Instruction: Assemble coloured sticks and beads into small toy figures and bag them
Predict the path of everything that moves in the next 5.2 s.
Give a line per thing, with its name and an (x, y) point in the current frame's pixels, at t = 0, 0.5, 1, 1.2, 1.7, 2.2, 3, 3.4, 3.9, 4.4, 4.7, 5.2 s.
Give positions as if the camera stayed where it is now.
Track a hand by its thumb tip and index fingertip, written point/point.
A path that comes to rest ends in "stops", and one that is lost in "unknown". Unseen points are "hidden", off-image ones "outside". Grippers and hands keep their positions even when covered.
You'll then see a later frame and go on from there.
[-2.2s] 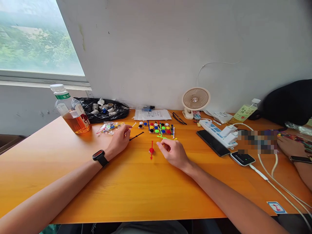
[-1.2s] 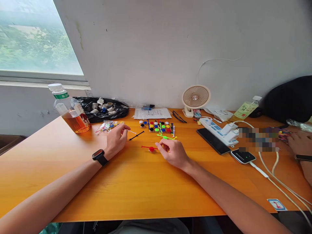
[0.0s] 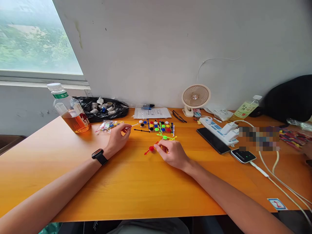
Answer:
white arrow stick: (136, 125) (137, 123) (136, 122) (134, 121) (137, 121) (137, 122) (135, 122) (134, 121) (132, 120) (134, 120) (133, 122) (124, 124)
white round bead base: (141, 122) (141, 122) (141, 122) (141, 122) (141, 122) (141, 122) (139, 122) (138, 122) (138, 122) (138, 121) (138, 122) (128, 126)
left hand: (130, 128)/(131, 128) (137, 136)/(139, 128) (136, 133)/(139, 126) (133, 127)/(137, 126) (132, 125)/(136, 125) (132, 126)/(136, 126) (130, 125)/(134, 126) (128, 125)/(133, 125) (125, 122)/(130, 122) (128, 123)/(132, 123) (128, 125)/(132, 125) (118, 123)/(122, 124)
right hand: (156, 145)/(157, 151) (155, 146)/(156, 151) (155, 147)/(156, 152) (155, 146)/(157, 151) (155, 146)/(156, 152) (155, 146)/(156, 151) (155, 147)/(155, 152) (155, 147)/(156, 152) (154, 149)/(155, 151) (154, 149)/(155, 152) (154, 149)/(155, 152) (153, 154)/(150, 150)

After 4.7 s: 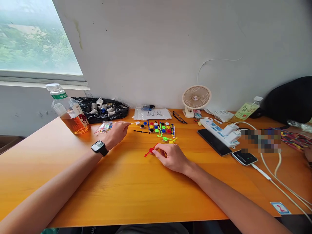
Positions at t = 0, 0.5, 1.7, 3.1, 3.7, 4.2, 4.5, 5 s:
red arrow spinner toy: (152, 150) (151, 149) hidden hidden (166, 140) (165, 139) (168, 140) (172, 141)
white arrow stick: (133, 123) (124, 125) (151, 141) (154, 147) (152, 146) stops
white round bead base: (138, 123) (128, 127) (152, 147) stops
green arrow spinner toy: (165, 138) (165, 138) (165, 138) (165, 138) hidden hidden hidden (184, 142)
yellow arrow spinner toy: (171, 142) (171, 142) (171, 142) (171, 142) hidden hidden hidden (188, 148)
left hand: (127, 126)/(132, 126) (118, 124)/(122, 125) (144, 139)/(146, 141) (150, 154)/(155, 150) (143, 139)/(146, 131) (138, 138)/(144, 132) (140, 139)/(145, 134) (139, 137)/(141, 136)
right hand: (154, 151)/(155, 154) (153, 156)/(150, 152) (155, 146)/(155, 140) (157, 144)/(158, 144) (166, 132)/(165, 141) (165, 140)/(163, 140) (171, 141)/(171, 143) (158, 145)/(158, 143)

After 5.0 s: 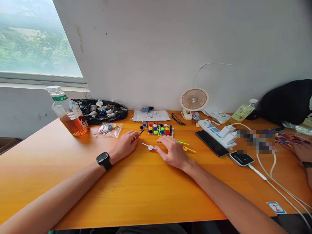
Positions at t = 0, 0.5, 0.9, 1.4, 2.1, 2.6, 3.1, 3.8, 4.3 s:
white arrow stick: (150, 147) (148, 146) (154, 144) (162, 146) (180, 150) stops
white round bead base: (151, 148) (150, 148) hidden hidden hidden hidden hidden (177, 149) (177, 149)
black arrow stick: (140, 134) (140, 137) (141, 135) (138, 132) (136, 129) (136, 131) (138, 137) (148, 147) (150, 146)
black round bead base: (141, 128) (141, 128) (141, 128) (141, 128) (142, 128) (142, 130) (144, 138) (155, 150) (151, 151)
left hand: (138, 139)/(141, 137) (139, 138)/(142, 137) (139, 137)/(139, 138) (134, 134)/(138, 133) (133, 131)/(136, 130) (132, 134)/(135, 134) (132, 138)/(133, 140) (141, 148)/(143, 150) (145, 146)/(151, 146)
right hand: (157, 146)/(157, 144) (153, 158)/(147, 150) (155, 151)/(156, 151) (160, 143)/(165, 146) (155, 153)/(160, 156) (155, 152)/(159, 153) (161, 144)/(167, 147) (155, 152)/(152, 135) (154, 148)/(152, 142)

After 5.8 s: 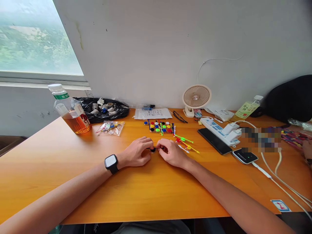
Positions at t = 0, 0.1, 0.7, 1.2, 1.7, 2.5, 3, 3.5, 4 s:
red arrow spinner toy: (178, 140) (178, 140) hidden hidden hidden (185, 151) (167, 181) (140, 164) (179, 145)
white round bead base: hidden hidden hidden hidden hidden (184, 154) (164, 185) (139, 168) (178, 149)
green arrow spinner toy: (183, 139) (183, 139) (183, 139) (183, 139) (191, 142) (181, 159) (174, 172) (146, 156) hidden
yellow arrow spinner toy: (189, 148) (189, 148) (189, 148) (189, 148) (194, 149) (185, 149) (170, 177) hidden hidden
left hand: (148, 154)/(153, 152) (150, 155)/(154, 151) (142, 133)/(143, 133) (141, 137)/(144, 137) (141, 138)/(145, 134) stops
right hand: (160, 148)/(158, 150) (160, 145)/(159, 145) (162, 136)/(164, 141) (164, 140)/(164, 143) (168, 136)/(167, 139) (189, 154)/(186, 150) (170, 185)/(166, 179) (142, 168)/(142, 163) (180, 148)/(178, 146)

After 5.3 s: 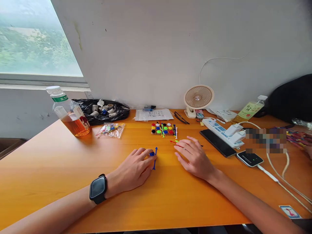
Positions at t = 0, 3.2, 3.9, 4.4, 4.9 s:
blue arrow stick: (155, 159) (163, 159) (161, 160) (153, 152) (154, 148)
blue round bead base: (152, 154) (160, 154) (157, 152) (154, 152) (154, 152)
green arrow spinner toy: (176, 141) hidden (185, 145) stops
right hand: (179, 154)/(172, 149) (173, 140)/(166, 137) (163, 156)/(162, 158) (158, 153)/(156, 155) (158, 150)/(157, 153)

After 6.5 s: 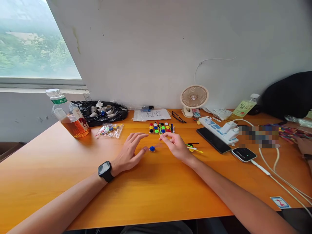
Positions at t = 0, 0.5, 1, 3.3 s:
white arrow stick: (184, 148) (184, 148) (184, 148) (151, 153)
white round bead base: (185, 149) (185, 149) (185, 149) (149, 156)
black arrow stick: (192, 144) (192, 144) hidden (163, 156)
black round bead base: (190, 145) hidden hidden (161, 156)
yellow arrow spinner toy: (192, 150) (192, 150) (192, 150) (157, 158)
left hand: (146, 147)/(150, 137) (141, 142)/(146, 140) (137, 143)/(144, 141) (153, 159)/(158, 148)
right hand: (160, 136)/(160, 141) (164, 135)/(166, 142) (174, 129)/(173, 133) unknown

